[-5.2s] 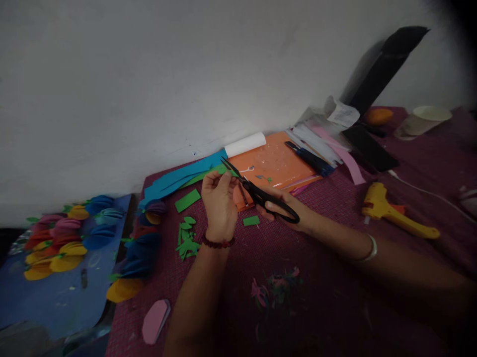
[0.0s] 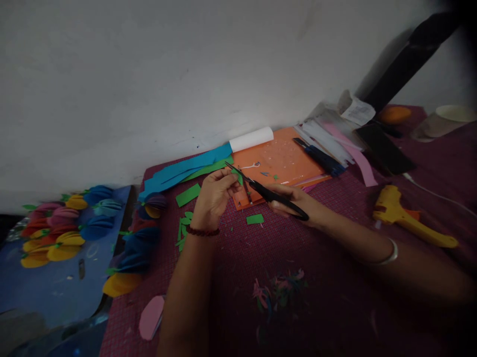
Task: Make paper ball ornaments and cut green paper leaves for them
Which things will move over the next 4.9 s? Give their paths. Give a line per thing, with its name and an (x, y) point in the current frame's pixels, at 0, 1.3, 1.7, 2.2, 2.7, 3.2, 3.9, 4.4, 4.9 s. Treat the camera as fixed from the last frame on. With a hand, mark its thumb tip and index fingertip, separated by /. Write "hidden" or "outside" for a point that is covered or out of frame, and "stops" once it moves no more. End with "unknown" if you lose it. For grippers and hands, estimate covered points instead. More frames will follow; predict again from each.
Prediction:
black-handled scissors: (264, 191) (263, 193) (263, 193) (262, 193) (263, 193) (263, 194) (272, 187) (322, 229) (328, 228)
green paper leaf: (236, 176) (233, 177) (233, 177) (234, 177) (235, 177) (234, 178) (234, 178) (263, 262) (274, 268)
left hand: (240, 176)/(233, 177) (234, 172)/(231, 180) (234, 173)/(231, 180) (235, 172)/(233, 178) (236, 176)/(233, 180) (235, 177)/(232, 181) (236, 177)/(231, 182) (272, 267)/(262, 259) (276, 273)/(269, 270)
right hand: (268, 206)/(256, 191) (267, 208)/(255, 193) (269, 208)/(254, 193) (267, 207)/(255, 194) (267, 207)/(255, 195) (267, 208)/(255, 196) (282, 206)/(267, 185) (336, 242)/(320, 230) (279, 276)/(279, 272)

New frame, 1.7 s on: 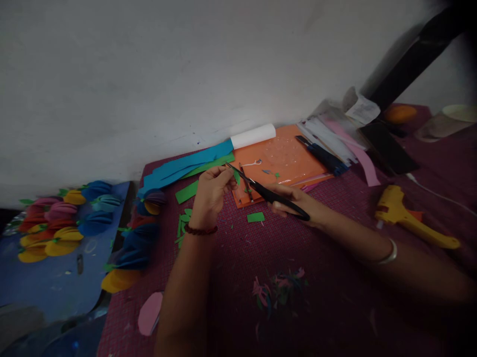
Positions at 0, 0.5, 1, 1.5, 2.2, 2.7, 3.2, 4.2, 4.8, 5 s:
black-handled scissors: (265, 191) (264, 191) (264, 191) (264, 192) (274, 185) (323, 228) (329, 227) stops
green paper leaf: (235, 175) (236, 174) (236, 174) (236, 175) (236, 175) (265, 261) (275, 267) (271, 255) (268, 252) (266, 250)
left hand: (235, 170)/(232, 177) (236, 169)/(234, 175) (238, 173)/(234, 177) (237, 175)/(233, 178) (238, 174)/(233, 180) (274, 266)/(263, 258) (277, 272)/(270, 269) (266, 251)/(266, 257) (268, 254)/(262, 255) (265, 253)/(258, 253)
right hand: (271, 206)/(256, 191) (269, 206)/(256, 191) (269, 206)/(256, 193) (268, 206)/(256, 193) (284, 204)/(268, 183) (337, 241)/(322, 229) (281, 275)/(280, 271) (278, 257)/(283, 258) (279, 249)/(280, 252) (281, 246)/(277, 243)

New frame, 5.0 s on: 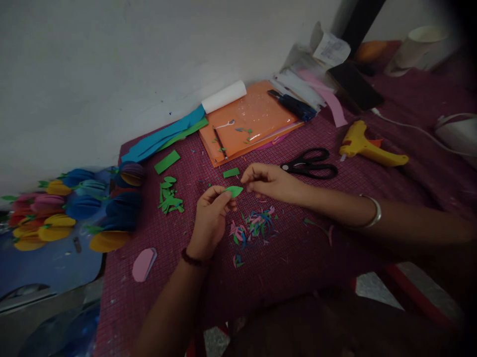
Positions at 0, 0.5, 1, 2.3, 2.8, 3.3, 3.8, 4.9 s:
black-handled scissors: (294, 167) (294, 167) (294, 167) (294, 167) (294, 167) (296, 166) (300, 154) (229, 197)
green paper leaf: (234, 190) (237, 189) (241, 193) (241, 197) (234, 191) (227, 187) (213, 184) (197, 185)
left hand: (232, 192)/(227, 195) (237, 195)/(232, 183) (241, 200)/(240, 202) (245, 201)/(243, 205) (237, 192)/(233, 195) (226, 188)/(225, 194) (217, 187)/(213, 191) (198, 184)/(195, 193)
right hand: (248, 186)/(244, 184) (246, 189)/(250, 190) (244, 194)/(247, 190) (247, 197)/(249, 196) (245, 194)/(248, 197) (305, 168)/(297, 161) (309, 166)/(297, 148) (246, 212)/(229, 193)

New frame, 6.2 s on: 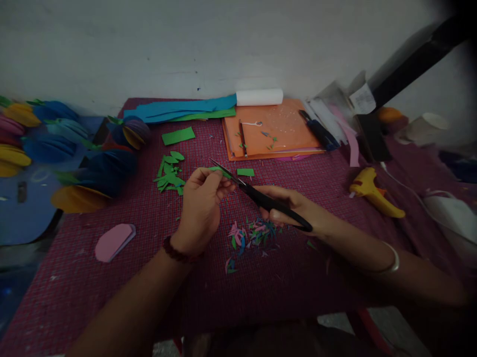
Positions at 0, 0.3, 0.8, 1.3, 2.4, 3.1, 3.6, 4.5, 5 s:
black-handled scissors: (256, 195) (256, 195) (257, 196) (258, 196) (301, 181) stops
green paper leaf: (221, 173) (220, 172) (221, 172) (222, 172) (246, 178) (246, 182) (251, 188) (250, 185) (247, 185)
left hand: (224, 172)/(217, 179) (224, 171)/(216, 178) (225, 171)/(216, 178) (222, 170)/(217, 178) (245, 180)/(242, 183) (244, 182)/(246, 183) (247, 187)/(247, 182) (244, 183)/(245, 192) (230, 168)/(241, 182)
right hand: (266, 216)/(247, 192) (265, 215)/(248, 192) (265, 214)/(249, 194) (266, 213)/(249, 192) (286, 175)/(274, 182) (254, 185)/(256, 194) (259, 191)/(262, 198) (256, 183)/(258, 193) (254, 187)/(258, 190)

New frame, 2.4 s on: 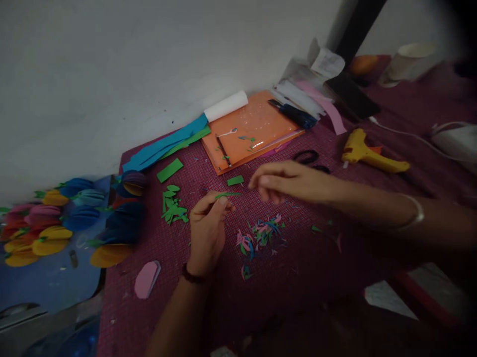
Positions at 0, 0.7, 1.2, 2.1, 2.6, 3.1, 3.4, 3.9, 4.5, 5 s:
green paper leaf: (227, 195) (230, 198) (236, 201) (237, 197) (235, 197) (235, 195) (223, 190) (218, 186) (244, 168) (244, 166)
left hand: (226, 198)/(225, 200) (227, 199)/(229, 199) (232, 202)/(230, 197) (231, 197)/(235, 204) (212, 190)/(229, 197) (228, 195)/(225, 202) (211, 193)/(210, 200) (216, 192)/(209, 195) (237, 170)/(238, 174) (243, 166)/(239, 171)
right hand: (260, 181)/(256, 188) (238, 197)/(243, 205) (245, 200)/(249, 207) (239, 195)/(246, 202) (241, 197)/(246, 198) (244, 186)/(247, 189) (248, 198)/(254, 200) (242, 187)/(243, 189) (251, 170)/(255, 176) (250, 169)/(252, 176)

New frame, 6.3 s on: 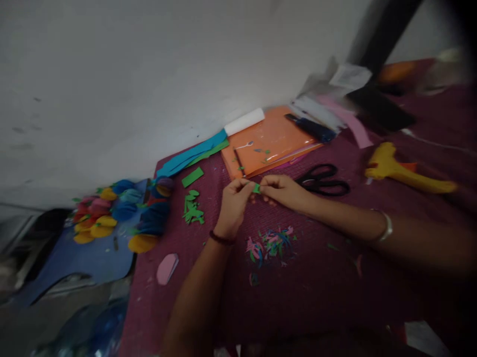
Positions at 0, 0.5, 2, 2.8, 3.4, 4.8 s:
black-handled scissors: (309, 182) (309, 182) (309, 182) (309, 182) (303, 182) (257, 207)
green paper leaf: (256, 188) (233, 194) (250, 201) (244, 203) (228, 198) (215, 201)
left hand: (254, 183)/(252, 187) (229, 190)/(226, 198) (248, 207)/(246, 212) (251, 204)/(248, 205) (231, 199)/(227, 203) (218, 200)/(210, 204)
right hand: (256, 191)/(261, 195) (255, 192)/(259, 196) (253, 206)/(250, 197) (251, 203)/(252, 205) (322, 186)/(308, 176) (265, 224)/(244, 201)

